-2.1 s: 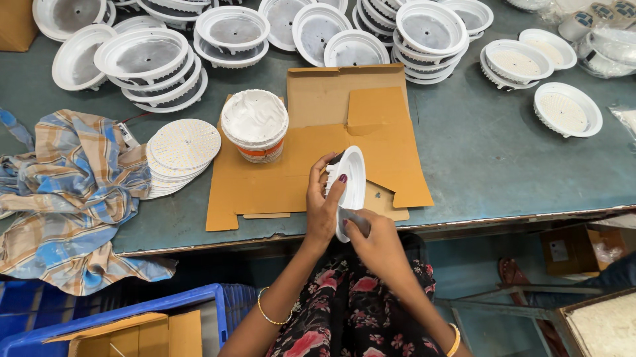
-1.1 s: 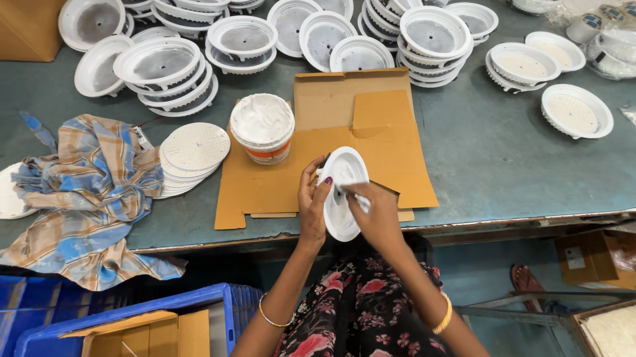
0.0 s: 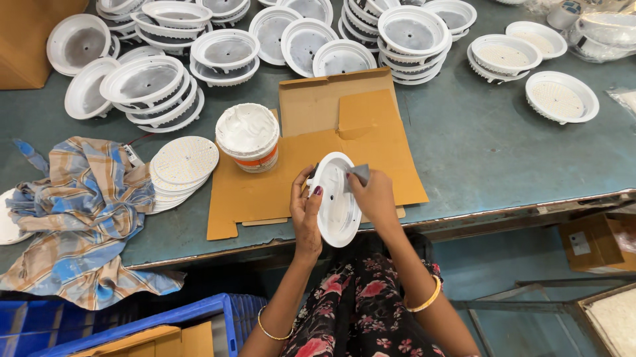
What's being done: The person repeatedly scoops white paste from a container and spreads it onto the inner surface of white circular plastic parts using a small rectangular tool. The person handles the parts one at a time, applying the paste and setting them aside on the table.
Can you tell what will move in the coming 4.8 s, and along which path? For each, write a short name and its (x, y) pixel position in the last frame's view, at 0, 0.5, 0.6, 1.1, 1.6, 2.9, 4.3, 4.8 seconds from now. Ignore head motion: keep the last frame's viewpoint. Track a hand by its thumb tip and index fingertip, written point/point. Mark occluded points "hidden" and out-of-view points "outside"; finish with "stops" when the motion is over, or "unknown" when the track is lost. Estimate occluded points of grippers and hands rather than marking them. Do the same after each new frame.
small rectangular metal scraper: (359, 174) (333, 223) (342, 214) (379, 180) (387, 184) (255, 125) (289, 164) (292, 210)
white round plastic housing: (335, 199) (338, 192) (336, 190) (337, 183) (330, 188) stops
flat round LED board: (186, 160) (186, 160) (186, 160) (186, 160) (188, 159) (210, 212) (256, 203) (278, 209)
left hand: (319, 191)/(312, 168) (307, 176)/(313, 161) (303, 172)/(312, 160) (299, 164)/(309, 160) (210, 158)/(171, 149) (166, 223)/(202, 182) (216, 209)/(256, 174) (251, 212)/(286, 179)
right hand: (348, 173)/(354, 173) (338, 225)/(322, 210) (350, 222)/(335, 212) (377, 180)/(373, 171) (391, 184)/(389, 177) (257, 132)/(240, 110) (296, 167)/(287, 154) (298, 230)/(288, 205)

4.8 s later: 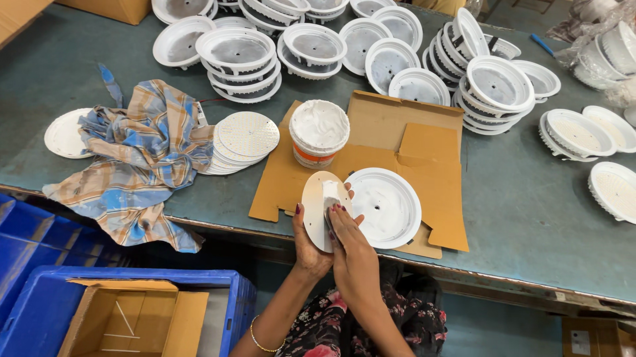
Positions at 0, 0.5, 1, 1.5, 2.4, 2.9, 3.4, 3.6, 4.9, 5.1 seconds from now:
small rectangular metal scraper: (334, 215) (380, 212) (388, 221) (373, 236) (372, 228) (376, 244) (387, 258) (395, 255) (405, 246) (410, 228)
flat round LED board: (326, 211) (342, 220) (351, 233) (357, 227) (353, 228) (356, 223) (372, 219) (371, 219) (369, 237) (374, 241)
left hand: (295, 205)/(334, 184) (325, 227)/(351, 190) (353, 237)/(366, 198) (348, 205)/(370, 208) (328, 193)/(367, 199) (337, 199)/(368, 204) (376, 221)/(374, 186) (373, 229)/(370, 184) (347, 221)/(380, 215) (353, 226)/(382, 223)
right hand: (334, 237)/(332, 210) (382, 213)/(377, 214) (378, 222)/(380, 212) (368, 239)/(370, 219) (386, 236)/(373, 222) (378, 252)/(374, 232) (381, 259)/(380, 246) (390, 259)/(386, 248) (400, 244)/(401, 227) (399, 228)/(403, 215)

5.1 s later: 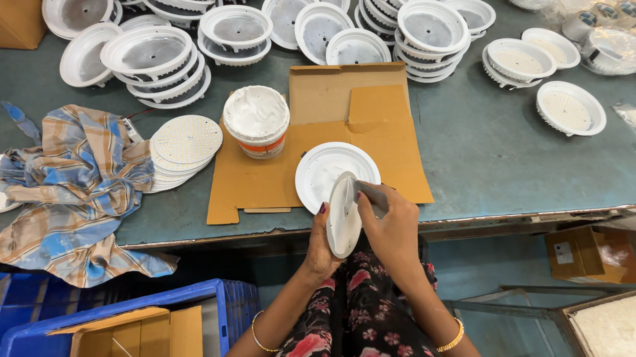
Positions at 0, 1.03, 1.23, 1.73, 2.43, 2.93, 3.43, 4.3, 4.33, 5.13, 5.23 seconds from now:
small rectangular metal scraper: (371, 194) (354, 213) (348, 233) (334, 244) (484, 218) (493, 184) (503, 161) (489, 161) (489, 161) (493, 155) (493, 156)
white round plastic housing: (337, 180) (337, 180) (337, 180) (337, 180) (337, 180) (337, 181) (435, 124) (522, 52) stops
flat round LED board: (344, 214) (336, 207) (333, 203) (326, 194) (340, 178) (336, 181) (433, 127) (522, 54) stops
left hand: (319, 205)/(350, 194) (305, 186)/(346, 179) (301, 188)/(336, 176) (287, 183)/(331, 170) (366, 203)/(347, 150) (310, 192)/(302, 183) (410, 127)/(410, 128) (517, 49)/(491, 43) (516, 48)/(491, 43) (331, 52)/(323, 47) (326, 53)/(326, 52)
right hand: (360, 197)/(361, 183) (365, 225)/(357, 208) (361, 247)/(352, 225) (337, 259)/(332, 228) (487, 220)/(488, 205) (500, 182)/(501, 176) (517, 154)/(516, 150) (499, 161)/(496, 156) (498, 161)/(496, 156) (501, 155)/(500, 149) (502, 153)/(502, 148)

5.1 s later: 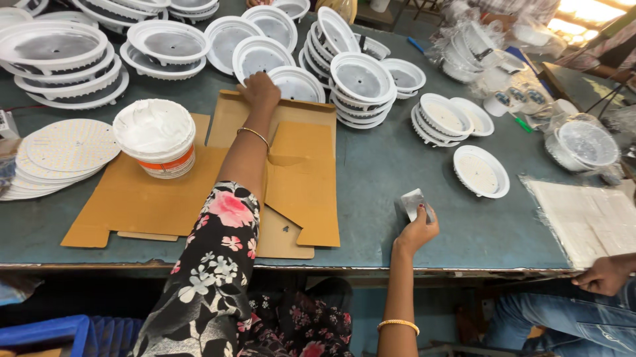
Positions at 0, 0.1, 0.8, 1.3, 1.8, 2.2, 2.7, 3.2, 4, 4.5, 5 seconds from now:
small rectangular metal scraper: (415, 205) (415, 206) (419, 205) (424, 203) (351, 109) (183, 118) (187, 129) (192, 132) (238, 117) (289, 193) (262, 218)
white round plastic housing: (294, 89) (294, 89) (287, 52) (309, 143) (271, 201) (266, 209) (269, 210) (268, 209) (267, 210) (264, 212) (260, 212)
left hand: (272, 85)/(265, 79) (266, 84)/(267, 84) (279, 13)/outside (277, 104)/(267, 102) (241, 191)/(243, 177) (233, 200)/(250, 176) (237, 200)/(250, 180) (235, 197)/(249, 179) (234, 181)/(247, 181) (227, 179)/(252, 182) (223, 182)/(239, 182)
right hand: (422, 206)/(423, 200) (423, 204)/(424, 199) (426, 199)/(428, 194) (431, 195)/(434, 191) (346, 113)/(344, 98) (189, 119)/(178, 123) (187, 129)/(186, 125) (190, 132)/(182, 128) (245, 122)/(240, 111) (293, 201)/(289, 183) (264, 239)/(261, 217)

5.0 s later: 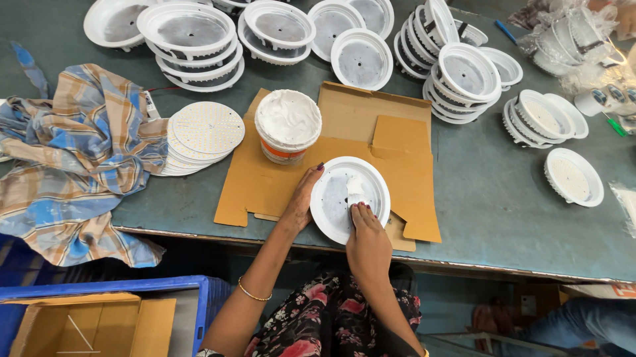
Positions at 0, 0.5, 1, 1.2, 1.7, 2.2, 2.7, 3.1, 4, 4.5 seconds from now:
small rectangular metal scraper: (356, 206) (386, 200) (388, 196) (383, 206) (365, 236) (386, 230) (377, 242) (380, 236) (396, 231) (377, 224)
white round plastic housing: (350, 199) (356, 207) (368, 215) (369, 215) (367, 210) (369, 214) (370, 220) (369, 221) (368, 229) (369, 230)
left hand: (319, 168)/(329, 168) (336, 185)/(340, 177) (364, 199)/(361, 184) (366, 196)/(363, 183) (360, 179)/(359, 175) (367, 188)/(362, 181) (367, 203)/(361, 190) (364, 202)/(359, 190) (361, 214)/(356, 199) (360, 221)/(354, 203)
right hand: (357, 227)/(355, 205) (390, 202)/(392, 195) (383, 200)/(383, 193) (378, 210)/(376, 193) (379, 250)/(359, 238) (385, 235)/(381, 216) (377, 244)/(373, 236) (381, 243)/(375, 227) (393, 231)/(394, 231) (374, 229)/(376, 213)

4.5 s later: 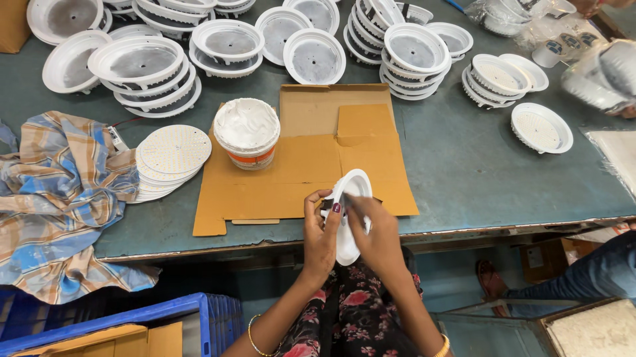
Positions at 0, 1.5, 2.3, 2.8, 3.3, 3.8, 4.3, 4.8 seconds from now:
small rectangular metal scraper: (353, 207) (346, 243) (357, 241) (358, 249) (346, 230) (377, 201) (376, 175) (255, 123)
white round plastic housing: (350, 216) (346, 206) (347, 209) (347, 209) (344, 206) (329, 196) stops
left hand: (337, 208)/(330, 192) (325, 181)/(326, 181) (325, 190)/(325, 185) (324, 193)/(324, 186) (316, 187)/(318, 184) (259, 174)/(243, 165) (217, 149)/(157, 105) (222, 142)/(156, 109)
right hand: (351, 212)/(350, 198) (348, 247)/(339, 227) (356, 239)/(349, 226) (355, 249)/(351, 234) (345, 233)/(342, 217) (372, 203)/(371, 196) (372, 176)/(372, 170) (257, 130)/(251, 122)

